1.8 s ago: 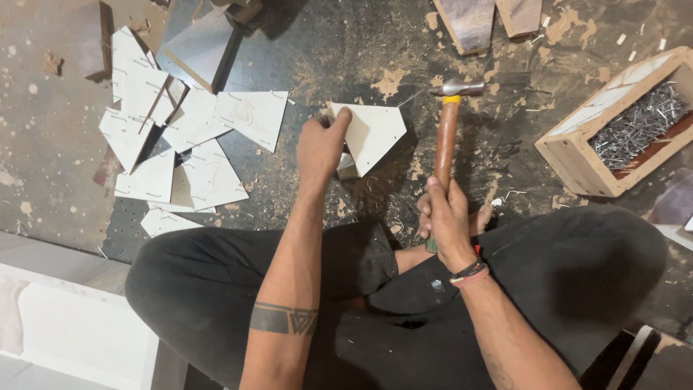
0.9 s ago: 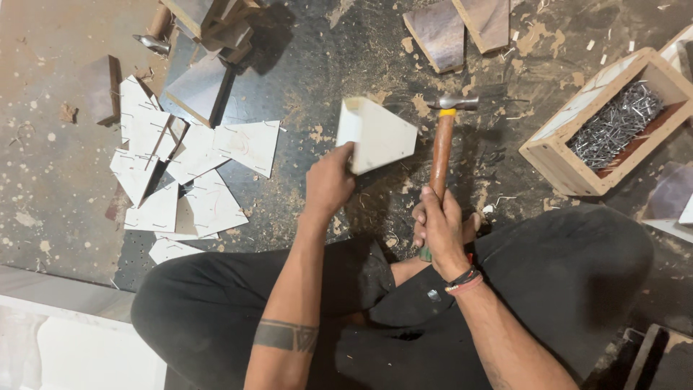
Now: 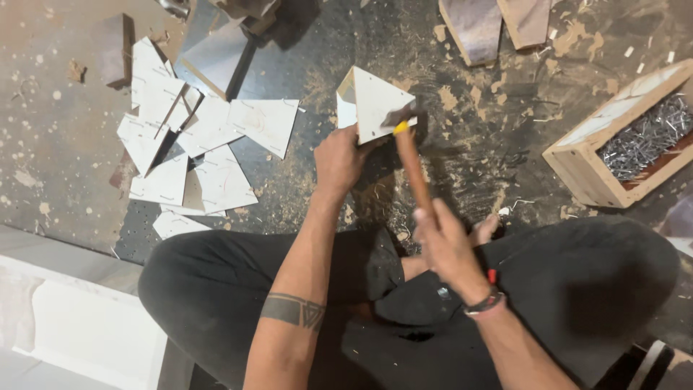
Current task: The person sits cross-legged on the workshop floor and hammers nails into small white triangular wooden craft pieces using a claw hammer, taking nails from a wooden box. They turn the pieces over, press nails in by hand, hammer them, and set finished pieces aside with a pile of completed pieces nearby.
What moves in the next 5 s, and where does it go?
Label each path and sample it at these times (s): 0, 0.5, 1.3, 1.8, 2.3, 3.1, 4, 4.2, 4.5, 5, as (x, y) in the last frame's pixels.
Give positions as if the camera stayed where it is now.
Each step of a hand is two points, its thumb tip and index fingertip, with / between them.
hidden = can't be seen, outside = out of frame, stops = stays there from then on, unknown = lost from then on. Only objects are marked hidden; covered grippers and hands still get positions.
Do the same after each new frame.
wooden-handled hammer with yellow collar: (416, 179) (431, 168) (406, 189) (403, 187) (413, 179) (432, 171) (426, 166) (499, 132) (431, 158) (438, 151)
white tapered wooden box assembly: (374, 105) (370, 109) (365, 105) (365, 106) (358, 110) stops
left hand: (381, 140)/(370, 126) (380, 140)/(369, 125) (376, 144)/(364, 129) (373, 144)/(361, 128) (369, 143)/(359, 126) (366, 145)/(357, 130) (361, 143)/(349, 133) stops
right hand: (417, 211)/(419, 225) (429, 213)/(430, 220) (401, 219)/(409, 217) (400, 218)/(407, 218) (411, 224)/(416, 229) (428, 205)/(427, 213) (421, 187)/(425, 198) (471, 188)/(466, 191) (428, 192)/(430, 203) (435, 194)/(440, 206)

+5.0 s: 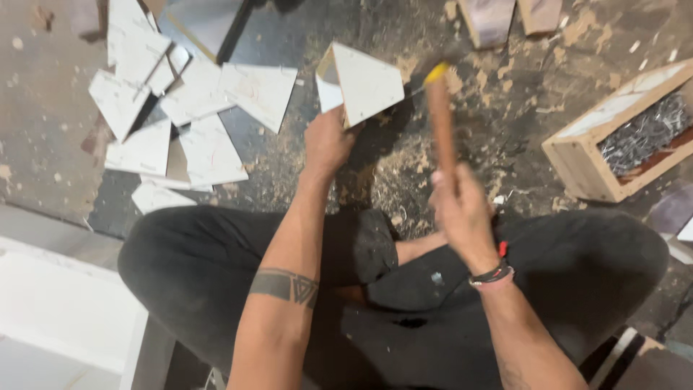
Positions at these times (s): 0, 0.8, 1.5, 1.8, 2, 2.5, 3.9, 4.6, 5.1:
wooden-handled hammer with yellow collar: (443, 135) (420, 153) (440, 148) (425, 157) (450, 138) (447, 144) (482, 107) (445, 124) (427, 120)
right hand: (437, 179)/(441, 191) (431, 173)/(428, 176) (430, 182)/(428, 186) (417, 189)/(419, 195) (441, 181)/(440, 186) (444, 185)/(444, 195) (461, 153)/(453, 163) (419, 152)/(417, 158) (408, 153)/(415, 164)

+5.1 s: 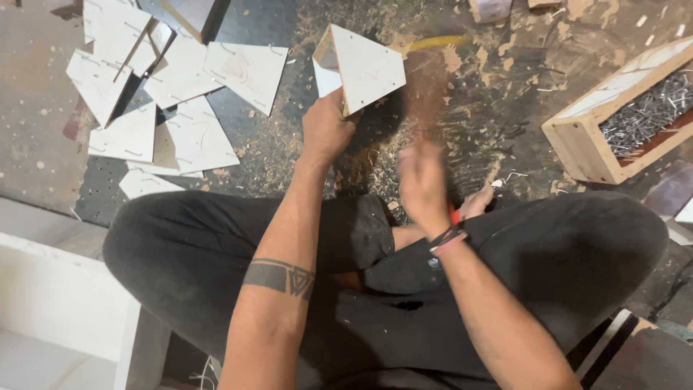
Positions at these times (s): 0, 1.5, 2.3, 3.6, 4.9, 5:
wooden-handled hammer with yellow collar: (427, 103) (538, 116) (412, 103) (427, 104) (413, 82) (508, 71)
left hand: (357, 112)/(351, 94) (354, 115)/(353, 94) (352, 112)/(345, 89) (332, 59)/(342, 68) (330, 64)/(350, 88) (329, 65)/(350, 96)
right hand: (407, 137)/(414, 149) (450, 145)/(432, 141) (409, 142)/(405, 153) (406, 147)/(410, 147) (416, 132)/(418, 141) (448, 140)/(439, 142)

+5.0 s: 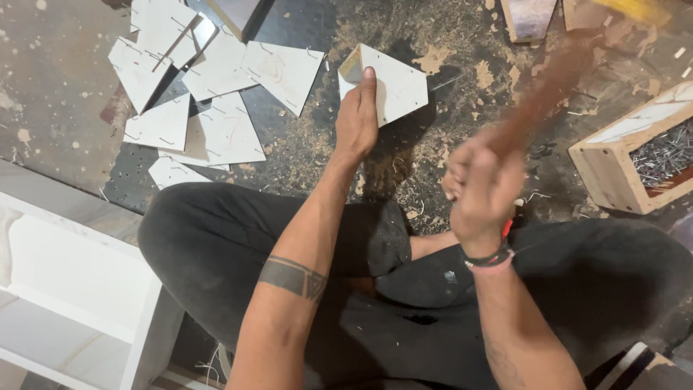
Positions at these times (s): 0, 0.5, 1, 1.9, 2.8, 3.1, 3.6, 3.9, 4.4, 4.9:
wooden-handled hammer with yellow collar: (547, 92) (516, 96) (549, 95) (513, 97) (449, 123) (485, 132) (485, 130) (520, 100) stops
white tapered wooden box assembly: (383, 86) (385, 86) (385, 86) (385, 87) (384, 87) (383, 90) (382, 109) (424, 142) (433, 115) (431, 119)
left hand: (364, 71)/(378, 102) (367, 73)/(380, 106) (370, 74)/(378, 106) (369, 73)/(378, 108) (371, 66)/(377, 99) (376, 71)/(358, 84) (369, 81)/(357, 93) (403, 114)/(393, 139) (399, 115)/(394, 117) (398, 108)/(391, 93)
right hand: (479, 154)/(468, 155) (464, 160)/(453, 167) (480, 150)/(476, 145) (469, 152)/(460, 159) (436, 155)/(438, 161) (448, 156)/(446, 169) (444, 151)/(460, 145) (463, 143)/(462, 126) (441, 168)/(481, 120) (440, 185)/(462, 152)

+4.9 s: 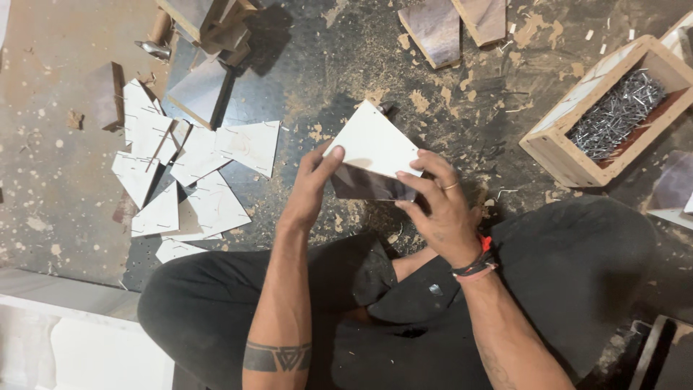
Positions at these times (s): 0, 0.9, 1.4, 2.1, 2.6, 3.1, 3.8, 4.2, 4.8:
wooden-handled hammer with yellow collar: (390, 129) (390, 129) (390, 129) (374, 164) (364, 173) (388, 165) (388, 145) (383, 173) (398, 157)
white tapered wooden box assembly: (371, 154) (374, 143) (340, 128) (318, 127) stops
left hand: (339, 152)/(339, 140) (338, 174)/(353, 138) (317, 146)/(305, 139) (317, 137)/(312, 129) (317, 136)/(312, 128) (316, 137)/(309, 128) (314, 135)/(301, 126) (314, 138)/(307, 129) (313, 138)/(307, 127)
right hand: (398, 208)/(401, 175) (407, 193)/(404, 171) (395, 180)/(403, 154) (400, 192)/(389, 188) (381, 200)/(384, 191) (380, 194)/(388, 181) (408, 193)/(411, 193) (389, 198)/(396, 203) (406, 195)/(411, 197)

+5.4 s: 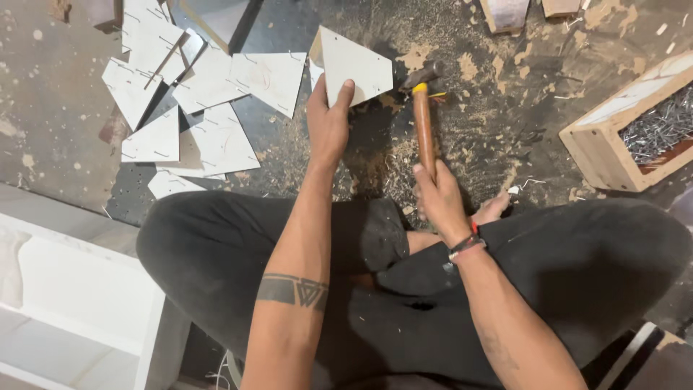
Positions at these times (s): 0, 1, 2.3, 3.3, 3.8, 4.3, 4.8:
wooden-handled hammer with yellow collar: (424, 139) (443, 138) (435, 134) (410, 126) (551, 145) (567, 178) (440, 131)
white tapered wooden box assembly: (350, 67) (428, 128) (385, 107) (378, 95) (379, 91) (380, 95) (371, 93)
left hand: (351, 85)/(343, 74) (411, 119)/(413, 117) (377, 103)/(355, 82) (353, 92)/(364, 92) (355, 92)/(369, 101) (356, 90)/(372, 103) (366, 94)/(366, 98)
right hand: (419, 169)/(421, 177) (470, 142)/(457, 125) (426, 162)/(449, 141) (412, 162)/(418, 145) (510, 163)/(485, 146) (464, 174)/(456, 166) (429, 152)/(442, 139)

